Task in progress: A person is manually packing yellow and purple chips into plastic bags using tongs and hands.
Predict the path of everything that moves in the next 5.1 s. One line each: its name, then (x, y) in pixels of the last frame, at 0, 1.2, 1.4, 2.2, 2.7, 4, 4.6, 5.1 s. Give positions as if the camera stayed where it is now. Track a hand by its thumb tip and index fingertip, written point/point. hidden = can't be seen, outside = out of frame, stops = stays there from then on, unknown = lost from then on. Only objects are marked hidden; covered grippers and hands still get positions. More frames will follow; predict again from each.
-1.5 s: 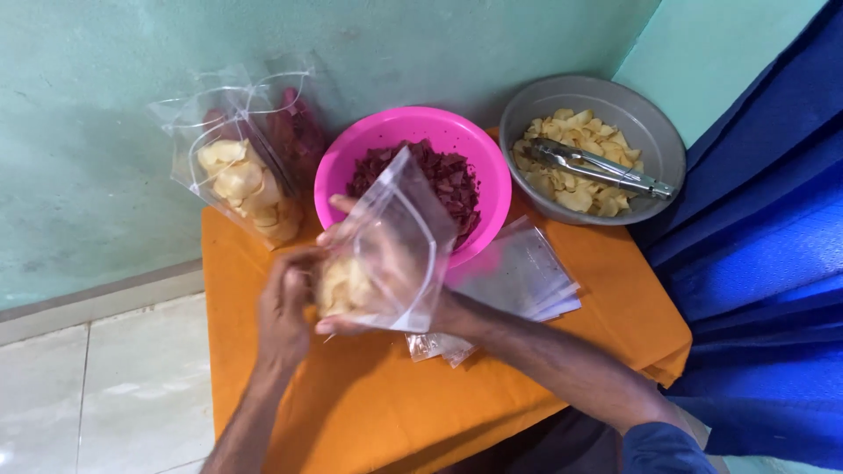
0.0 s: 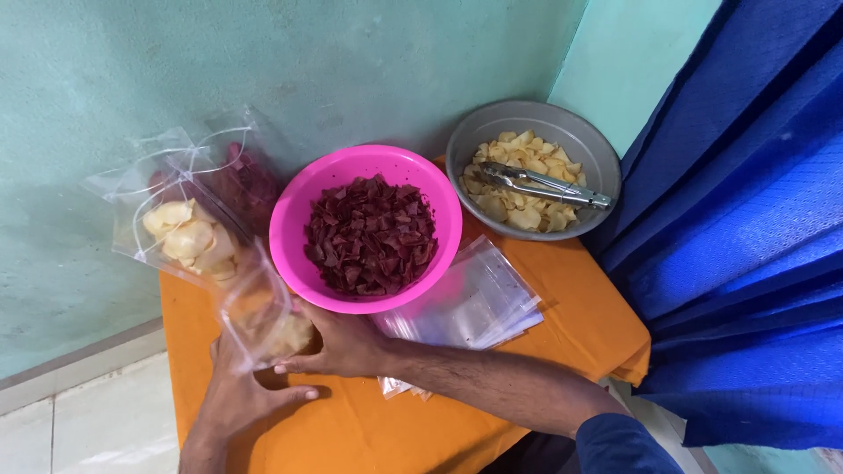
clear zip bag partly filled with yellow chips: (267, 323) (245, 342) (245, 339) (241, 331) (215, 346) (271, 356) (259, 382) (313, 359)
left hand: (323, 393)/(283, 302) (320, 384)/(307, 324) (301, 384)/(290, 331) (291, 367)/(280, 375) (261, 349)/(268, 316) (307, 406)/(238, 311) (312, 371)/(247, 320) (313, 360)/(283, 317)
right hand: (276, 372)/(277, 299) (279, 375)/(282, 305) (282, 374)/(284, 312) (290, 353)/(276, 320) (306, 351)/(273, 311) (274, 389)/(259, 338) (304, 383)/(277, 300) (297, 375)/(274, 304)

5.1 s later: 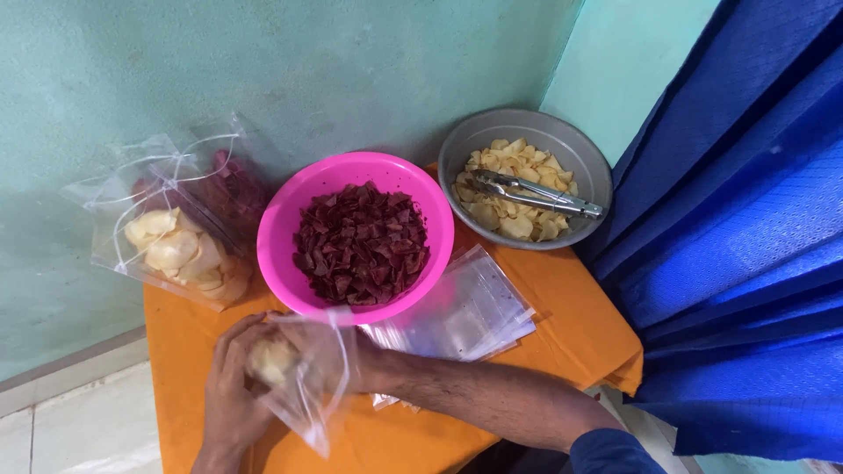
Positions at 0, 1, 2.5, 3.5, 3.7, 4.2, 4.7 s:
clear zip bag partly filled with yellow chips: (300, 371) (283, 383) (270, 396) (262, 407) (263, 413) (247, 398) (149, 359)
left hand: (301, 372)/(271, 328) (291, 374)/(244, 313) (259, 354)/(237, 325) (259, 354)/(238, 326) (247, 355)/(242, 330) (262, 378)/(222, 331) (229, 381)/(210, 324)
right hand: (283, 389)/(261, 314) (269, 417)/(247, 314) (301, 472)/(253, 361) outside/(250, 371) (287, 471)/(245, 410) (280, 465)/(239, 351) (497, 205)/(500, 161)

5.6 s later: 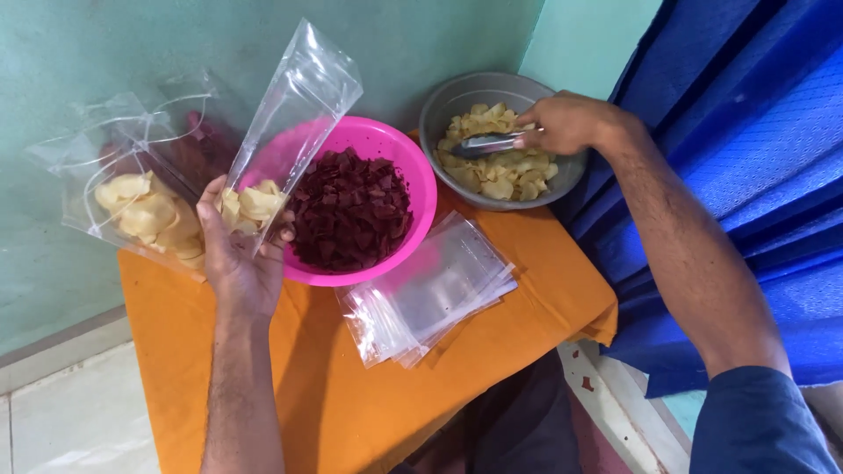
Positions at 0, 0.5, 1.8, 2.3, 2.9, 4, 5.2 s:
clear zip bag partly filled with yellow chips: (286, 138) (291, 147) (285, 151) (317, 170) (339, 183) (273, 147) (327, 176)
metal tongs: (514, 141) (503, 148) (521, 127) (484, 128) (410, 170) (548, 120) (459, 138)
round yellow chip: hidden hidden hidden (396, 118) (315, 179) (274, 184) (320, 203)
left hand: (198, 208)/(220, 182) (197, 212)/(219, 185) (246, 204)/(189, 186) (254, 214)/(223, 172) (279, 230)/(257, 179) (210, 214)/(218, 206) (259, 220)/(234, 186)
right hand: (514, 138)/(510, 131) (493, 163)/(508, 155) (519, 132)/(528, 130) (508, 135)/(496, 132) (427, 186)/(434, 177) (544, 132)/(549, 115) (484, 152)/(468, 130)

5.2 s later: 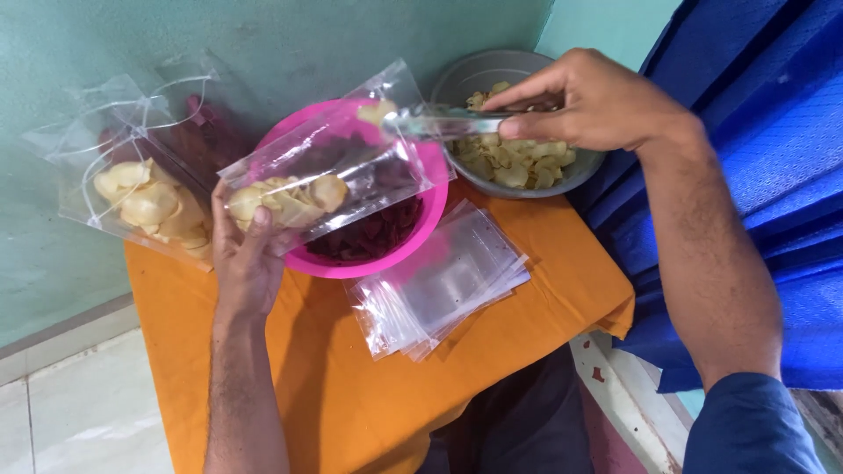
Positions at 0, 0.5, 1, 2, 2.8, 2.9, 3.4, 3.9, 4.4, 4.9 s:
clear zip bag partly filled with yellow chips: (336, 165) (338, 171) (315, 153) (326, 160) (333, 172) (333, 172) (316, 163) (307, 151) (304, 154) (294, 156)
metal tongs: (477, 124) (416, 150) (561, 83) (502, 117) (464, 139) (432, 150) (432, 131) (593, 110) (579, 98) (530, 102)
yellow chip: (377, 113) (327, 171) (310, 168) hidden hidden hidden hidden hidden hidden hidden
yellow chip: hidden hidden hidden (415, 99) (379, 132) (346, 147) hidden hidden hidden hidden
left hand: (265, 211)/(239, 174) (254, 206)/(259, 172) (236, 197)/(235, 191) (243, 201)/(241, 171) (253, 203)/(242, 170) (266, 208)/(256, 172) (239, 200)/(238, 172) (226, 199)/(230, 170) (240, 200)/(230, 180) (246, 201)/(206, 176)
right hand: (504, 140)/(486, 115) (438, 180)/(416, 118) (566, 109)/(569, 86) (535, 136)/(515, 118) (501, 158)/(486, 142) (461, 168)/(445, 151) (467, 161)/(449, 121) (594, 123)/(625, 112) (575, 113)/(582, 92) (529, 117)/(536, 88)

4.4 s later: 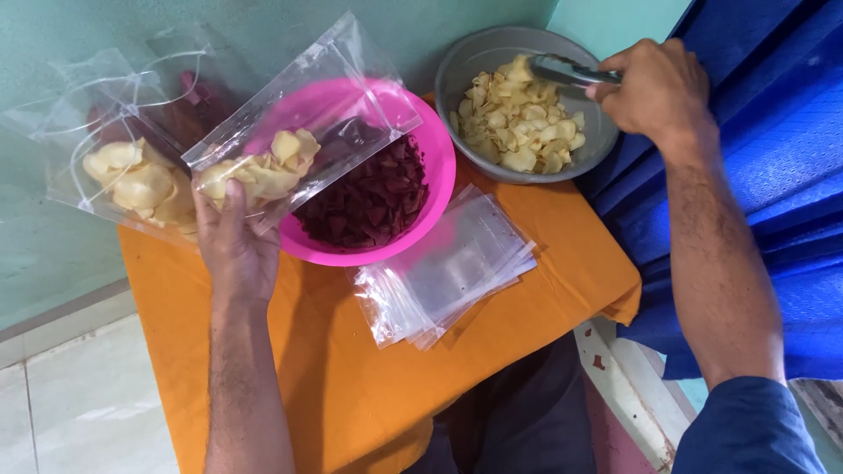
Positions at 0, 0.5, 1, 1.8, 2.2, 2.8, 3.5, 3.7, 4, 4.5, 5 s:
clear zip bag partly filled with yellow chips: (303, 134) (293, 136) (294, 135) (295, 136) (298, 137) (304, 140) (327, 147) (289, 128) (255, 122) (311, 170) (184, 330)
metal tongs: (593, 78) (540, 82) (533, 99) (532, 87) (492, 93) (487, 89) (453, 108) (529, 75) (539, 120) (546, 123) (546, 123)
yellow chip: hidden (468, 67) (463, 66) (454, 66) (391, 76) (380, 77) (332, 164) (292, 135) (255, 119) hidden hidden
left hand: (236, 183)/(224, 162) (242, 184)/(199, 157) (240, 182)/(210, 150) (242, 183)/(214, 154) (230, 187)/(220, 165) (223, 186)/(215, 154) (233, 185)/(243, 168) (216, 186)/(241, 173) (214, 210)/(225, 172) (290, 274)/(263, 218) (260, 365)/(203, 275)
right hand: (588, 94)/(596, 71) (539, 97)/(548, 66) (530, 117)/(533, 87) (540, 105)/(547, 73) (509, 116)/(504, 79) (506, 112)/(505, 69) (482, 146)/(467, 89) (544, 109)/(548, 55) (538, 138)/(543, 109) (336, 327)/(335, 195) (263, 343)/(227, 282)

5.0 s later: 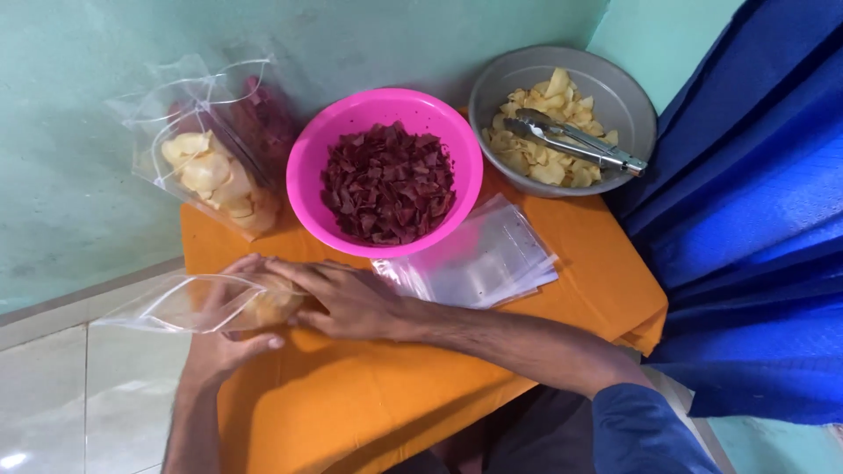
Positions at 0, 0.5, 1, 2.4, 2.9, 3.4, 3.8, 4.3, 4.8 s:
clear zip bag partly filled with yellow chips: (224, 300) (247, 254) (245, 265) (235, 280) (227, 279) (244, 264) (231, 252) (248, 246) (241, 272)
left hand: (284, 342)/(245, 255) (284, 297)/(252, 248) (297, 304)/(274, 255) (323, 309)/(297, 262) (308, 303)/(283, 262) (314, 301)/(284, 266) (292, 281)/(262, 264) (305, 301)/(273, 266) (302, 300)/(290, 254)
right hand: (289, 321)/(264, 262) (310, 280)/(317, 278) (323, 279)/(312, 275) (325, 284)/(319, 280) (314, 286)/(299, 263) (314, 271)/(313, 268) (315, 290)/(295, 247) (297, 311)/(296, 255) (308, 289)/(291, 246)

